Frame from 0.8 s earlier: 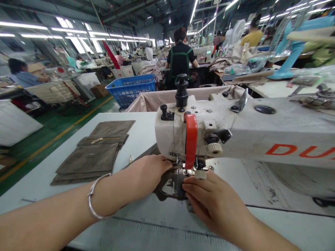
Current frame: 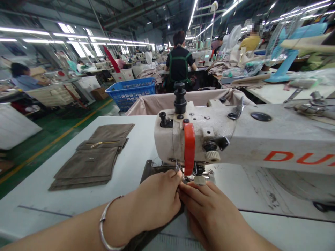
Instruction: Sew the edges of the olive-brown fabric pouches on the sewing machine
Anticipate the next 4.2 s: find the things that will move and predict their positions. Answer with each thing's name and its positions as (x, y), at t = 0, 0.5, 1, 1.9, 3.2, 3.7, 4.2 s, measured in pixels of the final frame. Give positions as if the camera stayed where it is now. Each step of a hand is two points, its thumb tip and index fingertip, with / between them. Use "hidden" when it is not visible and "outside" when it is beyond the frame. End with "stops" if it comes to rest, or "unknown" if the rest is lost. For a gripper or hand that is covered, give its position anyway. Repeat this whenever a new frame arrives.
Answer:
olive-brown zippered fabric pouch: (154, 206) (158, 207) (157, 215) (161, 210) (158, 209) (159, 189) (160, 173)
left hand: (175, 189)/(181, 186) (149, 188)/(143, 180) (115, 209)/(119, 198) outside outside unknown
right hand: (188, 212)/(177, 197) (210, 222)/(182, 200) (184, 235)/(169, 221) outside outside unknown

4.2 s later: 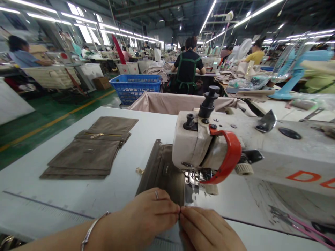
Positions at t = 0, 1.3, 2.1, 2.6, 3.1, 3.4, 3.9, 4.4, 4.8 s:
olive-brown zippered fabric pouch: (163, 174) (167, 148) (148, 191) (151, 197) (151, 189) (153, 176) (158, 160) (155, 169) (155, 162)
left hand: (174, 224)/(181, 224) (179, 175)/(182, 178) (177, 235)/(180, 197) (182, 233)/(184, 216) (178, 218)/(189, 208) (179, 200)/(189, 194) (171, 184)/(179, 183) (183, 190)/(186, 189) (182, 181)/(185, 183)

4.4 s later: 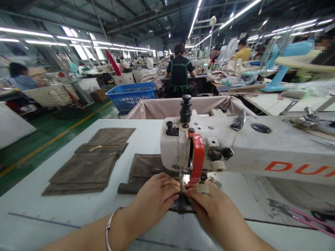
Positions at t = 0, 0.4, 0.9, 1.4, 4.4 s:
olive-brown zippered fabric pouch: (153, 174) (153, 167) (153, 165) (153, 165) outside
olive-brown zippered fabric pouch: (84, 168) (84, 168) (84, 168) (84, 168) (114, 200)
left hand: (181, 192)/(185, 191) (180, 184)/(183, 185) (179, 180)/(182, 183) (177, 179)/(181, 182) (146, 222)/(148, 192)
right hand: (193, 196)/(184, 195) (193, 191)/(183, 188) (192, 187)/(183, 185) (192, 185)/(183, 182) (165, 247)/(158, 238)

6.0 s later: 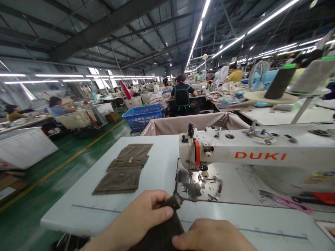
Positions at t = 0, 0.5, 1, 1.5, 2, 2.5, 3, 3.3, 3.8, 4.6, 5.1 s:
olive-brown zippered fabric pouch: (160, 230) (166, 181) (169, 188) (169, 186) (170, 184) (171, 184) (170, 185) (170, 177) (171, 176) (170, 167) (169, 163)
left hand: (175, 211)/(175, 214) (186, 169)/(188, 169) (184, 185)/(193, 180) (186, 185)/(194, 181) (184, 201)/(195, 193) (184, 189)/(193, 183) (190, 204)/(198, 195) (188, 194)/(196, 188) (189, 198)/(195, 196) (191, 182)/(193, 185) (188, 177)/(190, 178)

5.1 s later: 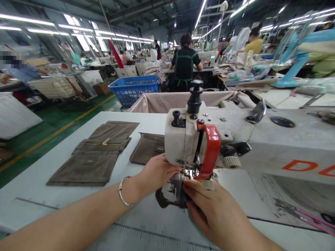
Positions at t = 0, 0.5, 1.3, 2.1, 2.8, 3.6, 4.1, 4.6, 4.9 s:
olive-brown zippered fabric pouch: (154, 151) (154, 169) (154, 209) (158, 212) (157, 203) (171, 224) (170, 221) (166, 212) (164, 213)
pink thread snips: (308, 218) (308, 218) (308, 218) (308, 218) (311, 226) outside outside (264, 250) (266, 229)
right hand: (193, 200)/(182, 188) (192, 201)/(181, 192) (198, 215)/(180, 201) outside (301, 230)/(283, 202) outside outside (250, 247)/(242, 232) outside

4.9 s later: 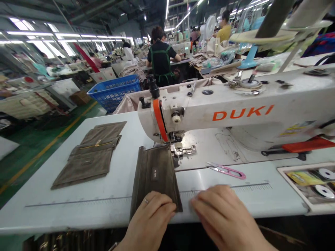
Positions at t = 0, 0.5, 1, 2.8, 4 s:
olive-brown zippered fabric pouch: (156, 178) (155, 180) (153, 180) (151, 159) (152, 136)
left hand: (170, 209)/(177, 209) (173, 211)/(182, 209) (167, 214)/(177, 213) (166, 185)/(175, 185) (167, 153)/(169, 155)
right hand: (202, 205)/(194, 198) (186, 217)/(179, 217) (181, 218)/(177, 219) unknown

